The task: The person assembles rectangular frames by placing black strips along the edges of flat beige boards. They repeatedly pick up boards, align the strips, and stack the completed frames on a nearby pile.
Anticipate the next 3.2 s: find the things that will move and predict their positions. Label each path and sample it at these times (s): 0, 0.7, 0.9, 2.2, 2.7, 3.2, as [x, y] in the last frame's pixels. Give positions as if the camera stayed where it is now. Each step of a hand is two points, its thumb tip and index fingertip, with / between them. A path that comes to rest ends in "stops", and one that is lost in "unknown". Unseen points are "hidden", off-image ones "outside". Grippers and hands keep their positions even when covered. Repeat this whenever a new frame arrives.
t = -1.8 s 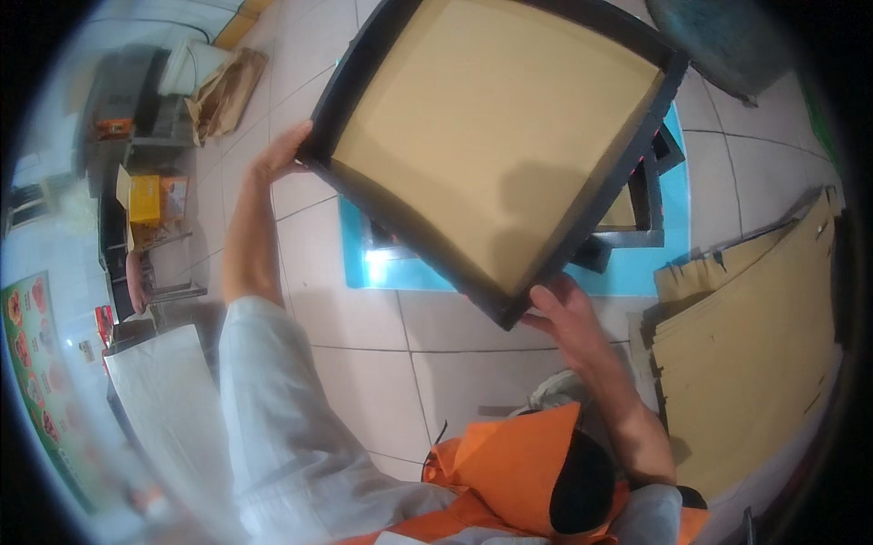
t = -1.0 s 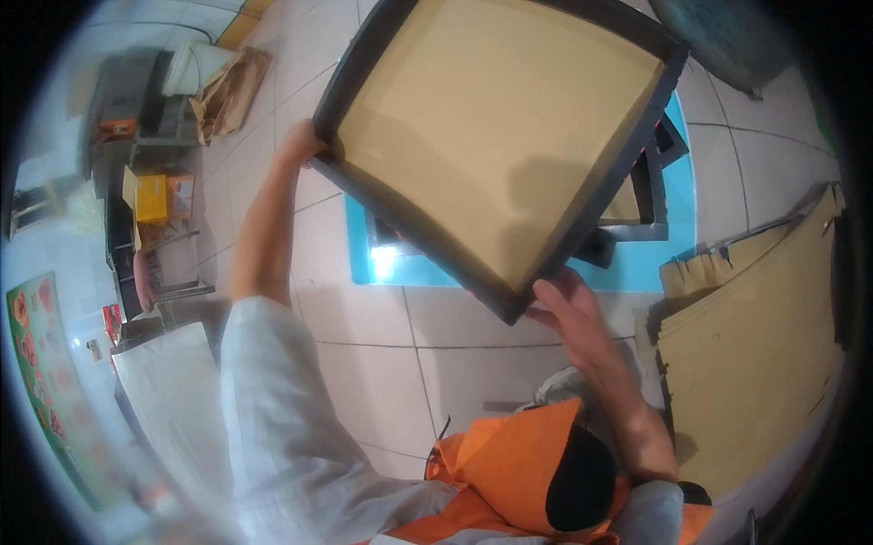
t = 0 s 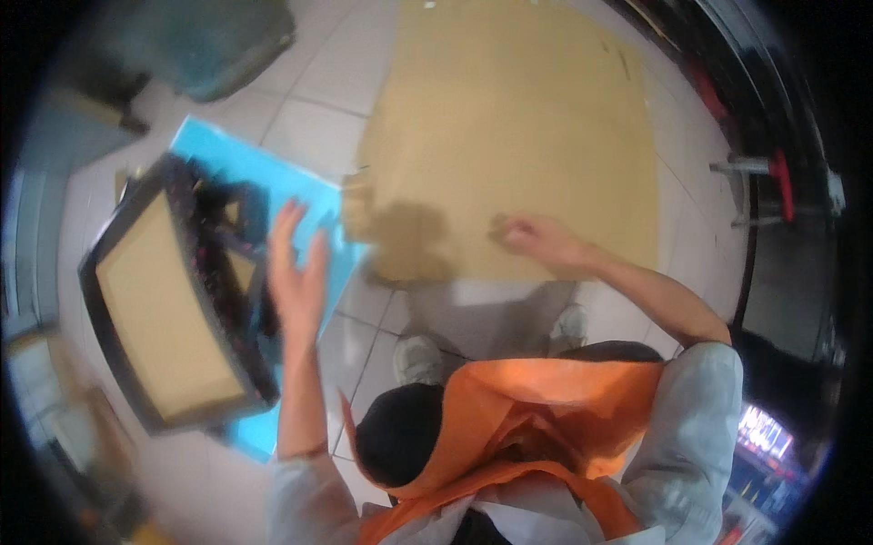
black-edged cardboard tray: [513, 136] [548, 146] [573, 156] [539, 167] [537, 155] [536, 152]
left hand: [314, 240]/[298, 208] [350, 195]/[349, 193] [367, 185]/[352, 185] [439, 185]/[407, 160] [448, 98]/[416, 74] [431, 100]/[424, 93]
right hand: [507, 235]/[508, 231] [639, 225]/[644, 220] [661, 242]/[657, 234] [619, 224]/[630, 213] [620, 238]/[632, 227] [626, 159]/[633, 157]

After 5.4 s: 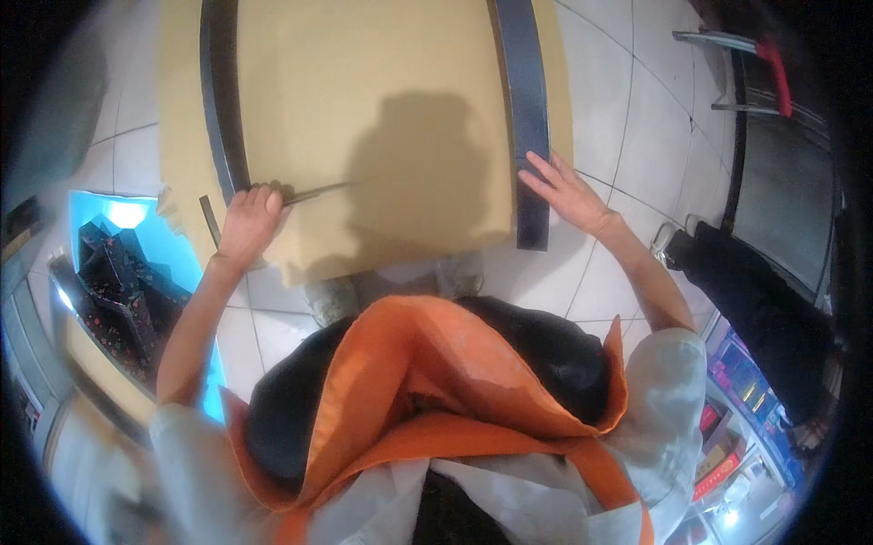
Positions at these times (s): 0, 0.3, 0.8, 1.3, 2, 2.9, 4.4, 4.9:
black-edged cardboard tray: [371, 82] [370, 73] [359, 73] [362, 68] [345, 66] [345, 72] [349, 80] [348, 71]
left hand: [282, 209]/[272, 204] [320, 206]/[317, 192] [384, 178]/[433, 166] [387, 166]/[441, 156] [385, 170]/[439, 160] [230, 236]/[252, 210] [354, 181]/[418, 179] [365, 195]/[410, 192]
right hand: [551, 182]/[530, 166] [500, 158]/[499, 149] [473, 161]/[476, 156] [529, 209]/[519, 207] [516, 161]/[537, 155] [496, 146]/[496, 130] [530, 220]/[511, 216] [477, 200]/[457, 177]

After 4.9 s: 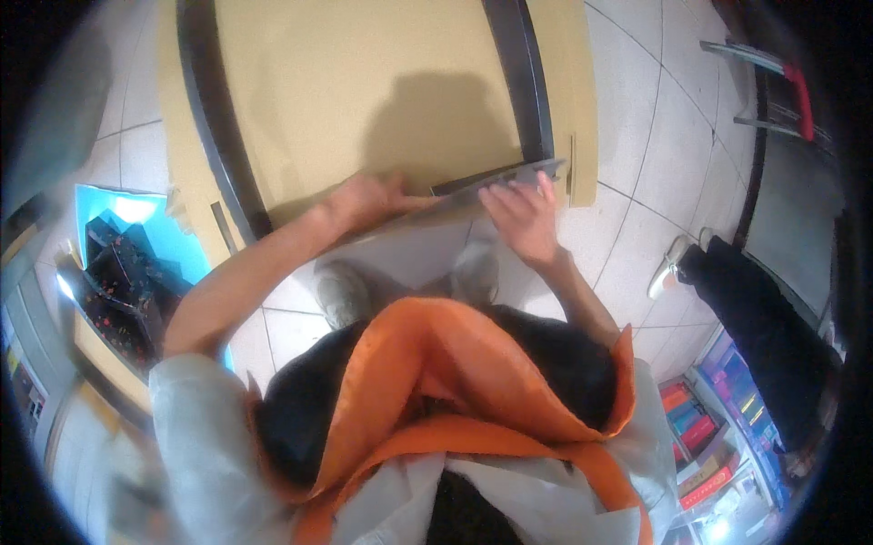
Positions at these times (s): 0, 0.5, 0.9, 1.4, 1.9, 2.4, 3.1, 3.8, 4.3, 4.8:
black-edged cardboard tray: [368, 71] [343, 67] [340, 78] [345, 76] [353, 80] [350, 44] [358, 81] [362, 61] [354, 73] [369, 74]
left hand: [384, 202]/[430, 200] [370, 155]/[388, 144] [337, 238]/[325, 216] [312, 252]/[286, 233] [255, 251]/[221, 237] [383, 274]/[388, 243] [367, 250]/[375, 211] [296, 205]/[289, 202] [408, 164]/[465, 162] [405, 165]/[459, 159]
right hand: [499, 214]/[480, 192] [488, 180]/[474, 161] [492, 178]/[484, 158] [519, 177]/[511, 147] [530, 200]/[570, 168] [574, 40]/[601, 29] [520, 178]/[500, 160] [505, 151]/[503, 141] [506, 160]/[496, 151] [520, 229]/[506, 230]

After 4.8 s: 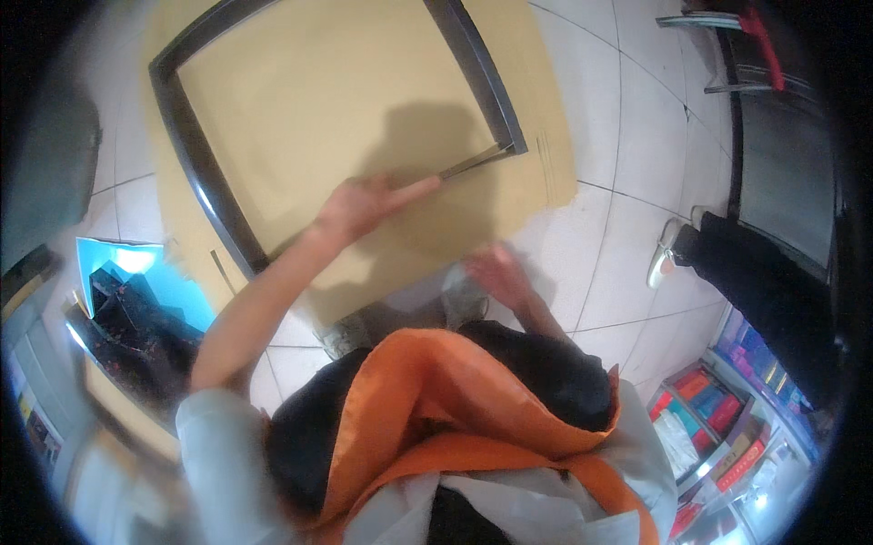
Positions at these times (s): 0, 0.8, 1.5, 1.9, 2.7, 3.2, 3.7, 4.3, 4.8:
black-edged cardboard tray: [333, 112] [320, 110] [313, 104] [311, 99] [324, 94] [196, 157] [88, 418] [115, 431] [115, 431]
black-edged cardboard tray: hidden hidden hidden hidden hidden [209, 156] [209, 156] [209, 156] [321, 73]
left hand: [377, 193]/[428, 180] [372, 163]/[384, 147] [335, 251]/[321, 230] [317, 261]/[286, 256] [265, 268]/[260, 263] [191, 315]/[187, 315] [150, 458]/[151, 443] [160, 452]/[161, 458] [182, 215]/[174, 229]
right hand: [502, 239]/[489, 242] [451, 204]/[424, 151] [456, 188]/[450, 160] [500, 165]/[496, 141] [506, 142]/[514, 118] [452, 155]/[455, 116] [228, 267]/[205, 213] [433, 144]/[427, 128] [525, 100]/[536, 91]

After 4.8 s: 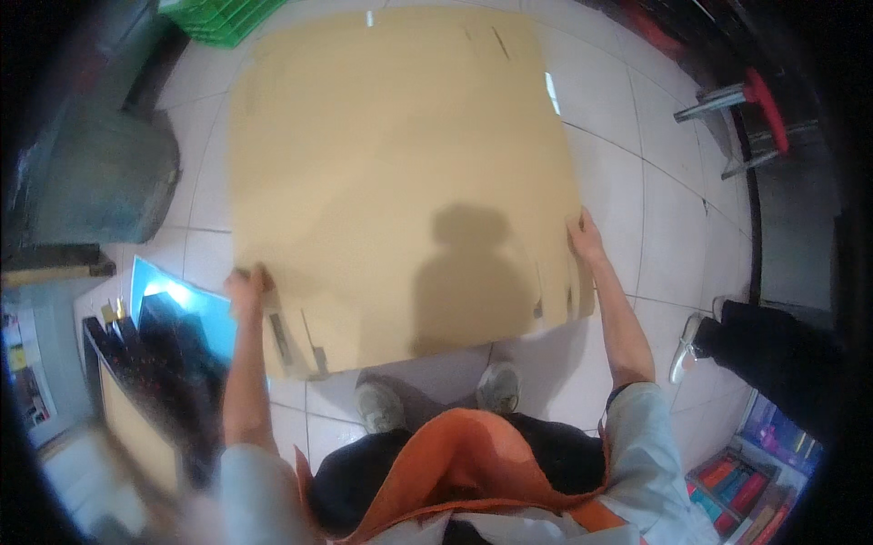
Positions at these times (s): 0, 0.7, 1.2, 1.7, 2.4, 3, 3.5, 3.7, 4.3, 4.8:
black-edged cardboard tray: [406, 180] [425, 206] [418, 214] [415, 189] [417, 190] [418, 219] [434, 240] [437, 245] [440, 242] [434, 229]
left hand: [258, 267]/[247, 275] [263, 314]/[262, 301] [311, 281]/[289, 264] [319, 241]/[296, 252] [310, 163]/[300, 157] [322, 265]/[308, 230] [325, 361]/[342, 333] [329, 371]/[345, 336] [345, 339]/[343, 329] [437, 306]/[482, 303]
right hand: [570, 217]/[580, 207] [598, 270]/[595, 244] [564, 233]/[575, 213] [552, 184]/[557, 184] [541, 210]/[548, 186] [544, 206]/[545, 180] [566, 220]/[566, 192] [597, 278]/[577, 258] [565, 302]/[557, 294] [539, 288]/[535, 282]

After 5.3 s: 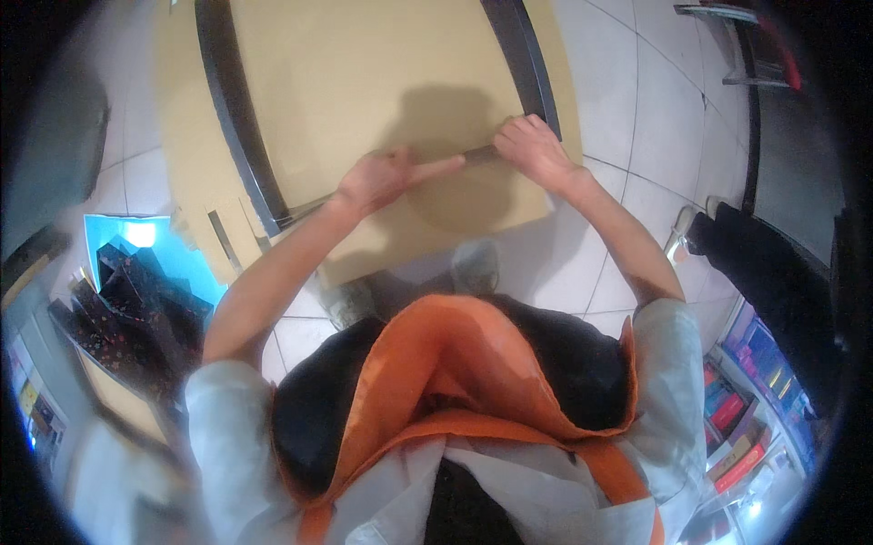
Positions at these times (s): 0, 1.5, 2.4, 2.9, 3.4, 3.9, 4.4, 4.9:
black-edged cardboard tray: [377, 79] [365, 59] [365, 40] [360, 37] [355, 43] [353, 28] [264, 16] [294, 74]
left hand: [398, 163]/[460, 163] [388, 139]/[395, 131] [330, 214]/[300, 200] [324, 213]/[297, 184] [327, 234]/[300, 192] [332, 185]/[328, 168] [249, 171]/[201, 163] [294, 228]/[298, 207]
right hand: [508, 153]/[503, 147] [499, 170]/[482, 135] [526, 150]/[524, 126] [520, 153]/[513, 118] [512, 160]/[503, 122] [485, 162]/[483, 137] [436, 124]/[423, 86] [440, 8]/outside

